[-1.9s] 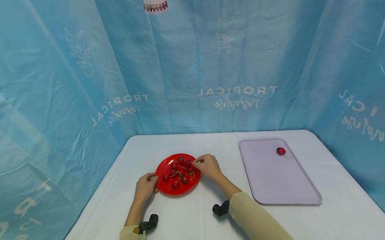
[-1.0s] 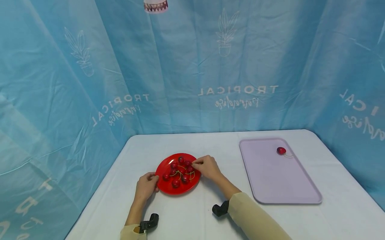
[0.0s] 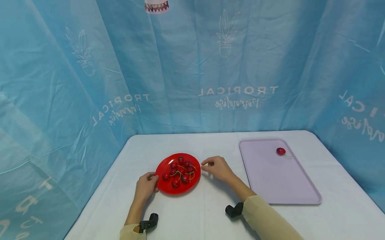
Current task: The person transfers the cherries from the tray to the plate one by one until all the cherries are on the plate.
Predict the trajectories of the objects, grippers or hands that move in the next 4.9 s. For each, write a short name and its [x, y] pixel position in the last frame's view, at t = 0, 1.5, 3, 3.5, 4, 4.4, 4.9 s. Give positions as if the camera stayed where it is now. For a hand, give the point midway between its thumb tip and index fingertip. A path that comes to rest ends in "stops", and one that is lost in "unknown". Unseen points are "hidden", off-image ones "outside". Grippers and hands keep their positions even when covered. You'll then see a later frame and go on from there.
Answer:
right hand: [203, 167] [233, 163] [264, 163] [274, 162] [285, 158] [288, 158] [292, 160]

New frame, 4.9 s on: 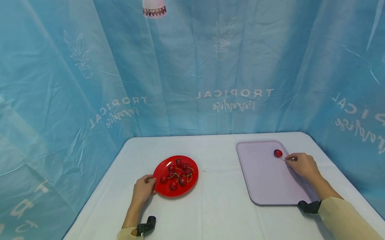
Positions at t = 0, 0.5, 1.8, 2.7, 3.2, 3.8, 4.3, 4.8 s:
red cherry with stem: [278, 153] [278, 153] [278, 154] [271, 155] [262, 156] [253, 159] [249, 159] [239, 160]
right hand: [288, 161] [288, 161] [285, 159] [276, 153] [267, 154] [258, 157] [253, 156] [244, 157]

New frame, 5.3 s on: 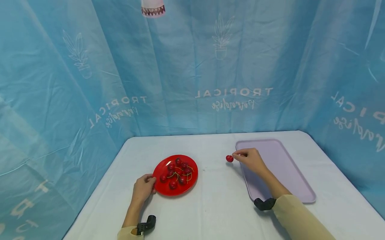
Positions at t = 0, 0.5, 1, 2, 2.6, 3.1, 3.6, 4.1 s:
red cherry with stem: [230, 159] [220, 159] [212, 162] [199, 165] [190, 167] [178, 170] [172, 174] hidden
right hand: [234, 156] [224, 157] [216, 160] [203, 163] [193, 165] [182, 167] [176, 170] unknown

